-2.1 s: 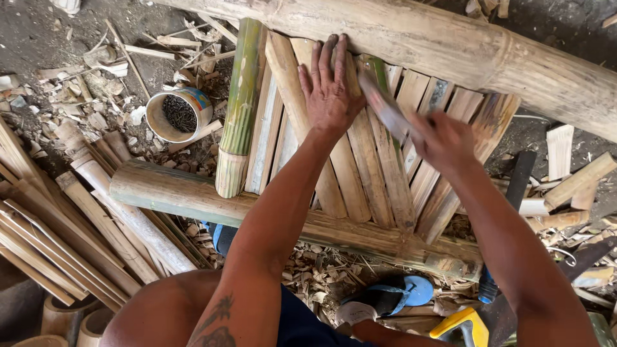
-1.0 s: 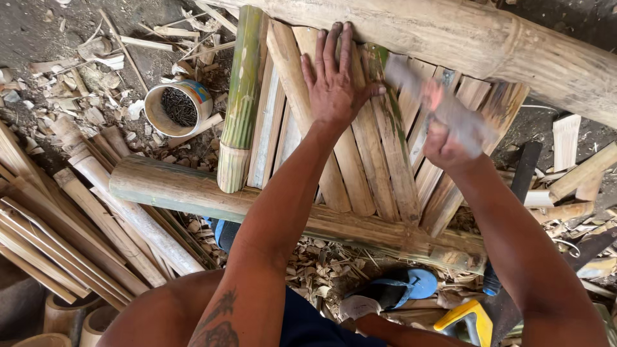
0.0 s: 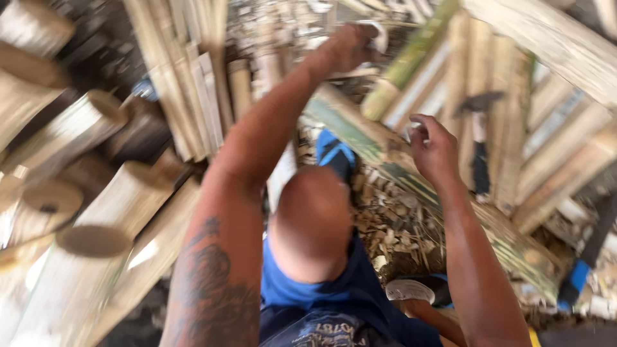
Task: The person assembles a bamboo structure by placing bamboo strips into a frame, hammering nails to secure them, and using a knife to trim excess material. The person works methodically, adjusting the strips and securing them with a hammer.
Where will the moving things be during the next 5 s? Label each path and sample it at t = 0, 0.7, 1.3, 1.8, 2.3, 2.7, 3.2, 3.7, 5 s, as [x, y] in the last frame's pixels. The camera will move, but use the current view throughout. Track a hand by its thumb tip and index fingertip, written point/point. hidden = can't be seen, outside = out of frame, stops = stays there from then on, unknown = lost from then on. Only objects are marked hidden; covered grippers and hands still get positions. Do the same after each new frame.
machete with blue handle: [590, 251] [590, 251] [590, 251] [590, 251] [591, 248] [590, 292] outside outside [529, 253]
flat pale bamboo strip: hidden [238, 126] [330, 20] [475, 113] [522, 185] [554, 281] [521, 272] [515, 271] [513, 264]
left hand: [377, 58]/[379, 40] [256, 163]/[247, 139] [297, 52]/[297, 41] [502, 63]/[505, 60] [540, 166]/[535, 158] [518, 277]/[518, 264] [479, 273]/[476, 263] [481, 271]/[478, 260] [493, 266]/[492, 244]
right hand: [415, 132]/[417, 118] [335, 161]/[335, 150] [377, 151]/[373, 139] [467, 185]/[463, 178] [569, 281]/[599, 284] [551, 314]/[567, 324] [584, 346]/outside [574, 340]/outside [507, 289]/[514, 294]

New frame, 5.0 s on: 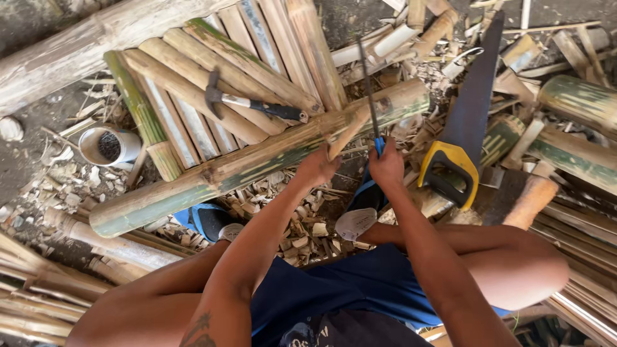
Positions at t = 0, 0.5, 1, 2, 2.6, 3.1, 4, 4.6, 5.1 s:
machete with blue handle: [370, 101] [335, 61] [339, 50] [345, 55] [348, 54] [346, 53] [325, 106] [318, 92] [316, 87]
flat pale bamboo strip: [347, 135] [275, 65] [284, 58] [282, 59] [281, 58] [275, 58] [281, 58] stops
left hand: [339, 153]/[327, 141] [272, 82]/[265, 80] [277, 68]/[300, 45] [276, 71]/[291, 51] [274, 70]/[290, 49] [274, 67]/[289, 49] [278, 62]/[291, 49] stops
right hand: [372, 148]/[382, 143] [343, 114]/[352, 106] [338, 86]/[344, 81] [338, 89]/[347, 84] [336, 88]/[346, 82] [338, 87]/[347, 81] [335, 148]/[343, 135] [331, 140]/[338, 128] [331, 135]/[338, 129]

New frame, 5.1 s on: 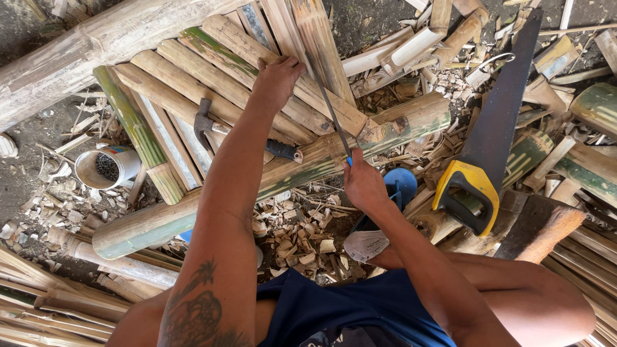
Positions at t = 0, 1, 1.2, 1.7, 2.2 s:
machete with blue handle: [329, 106] [377, 185] [419, 113] [468, 109] [390, 100]
flat pale bamboo strip: [291, 77] [294, 82] [329, 133] [383, 151] [376, 150]
left hand: [287, 81]/[302, 67] [300, 90]/[311, 69] [328, 146]/[326, 119] [361, 189]/[355, 174] [361, 190]/[349, 170]
right hand: [345, 165]/[354, 157] [388, 233]/[400, 219] [404, 194]/[417, 184] [428, 179]/[445, 161] [395, 162]/[406, 154]

